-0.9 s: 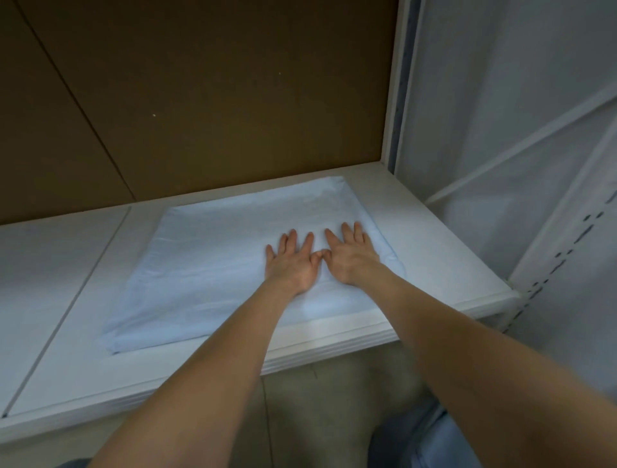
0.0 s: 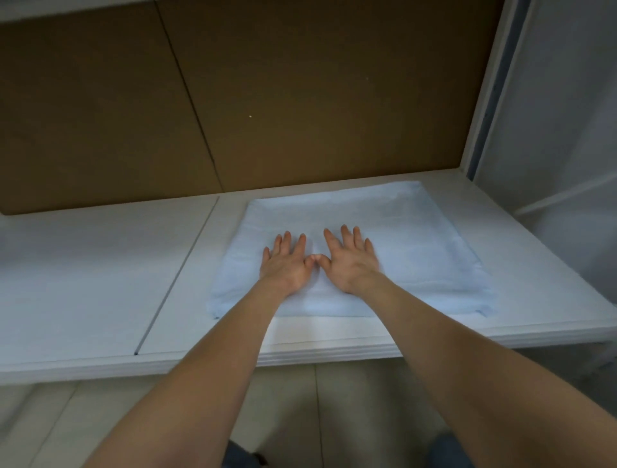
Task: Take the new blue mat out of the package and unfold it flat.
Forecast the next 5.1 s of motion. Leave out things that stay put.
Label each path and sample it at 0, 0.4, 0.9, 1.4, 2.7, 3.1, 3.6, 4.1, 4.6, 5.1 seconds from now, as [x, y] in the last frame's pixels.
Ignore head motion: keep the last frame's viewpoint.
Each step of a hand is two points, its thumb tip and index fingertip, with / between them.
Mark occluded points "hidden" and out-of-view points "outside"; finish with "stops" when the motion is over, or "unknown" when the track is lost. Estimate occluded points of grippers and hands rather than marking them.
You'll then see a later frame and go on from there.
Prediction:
left hand: [311, 253]/[302, 232] [284, 259]/[277, 240] [284, 259]/[276, 240] [280, 262]/[279, 248] [281, 307]/[283, 286] [392, 298]/[393, 285] [400, 296]/[399, 281] [453, 293]/[454, 280] [438, 288]/[445, 278] [468, 291]/[471, 278]
right hand: [317, 251]/[327, 227] [290, 260]/[296, 241] [291, 261]/[296, 242] [295, 260]/[307, 235] [325, 307]/[314, 286] [419, 300]/[414, 282] [445, 295]/[429, 280] [498, 285]/[501, 294] [478, 286]/[488, 286] [485, 283]/[493, 282]

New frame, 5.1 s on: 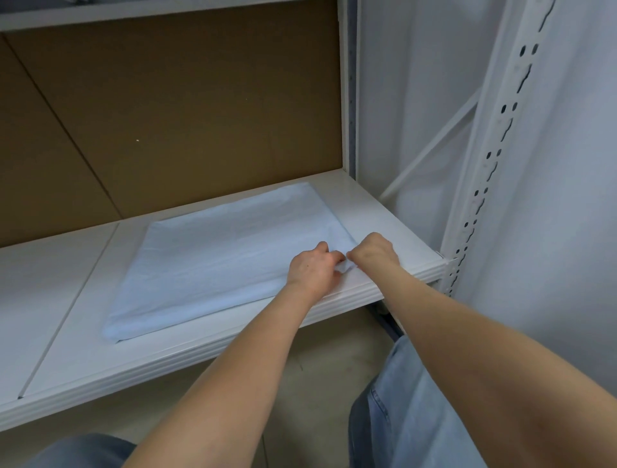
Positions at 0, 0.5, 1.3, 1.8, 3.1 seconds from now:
left hand: [338, 263]/[342, 253] [330, 262]/[336, 259] [319, 270]/[316, 256] [209, 302]/[214, 288] [218, 273]/[210, 257]
right hand: [353, 254]/[359, 253] [349, 249]/[354, 247] [314, 234]/[324, 228] [255, 287]/[253, 278] [277, 258]/[296, 244]

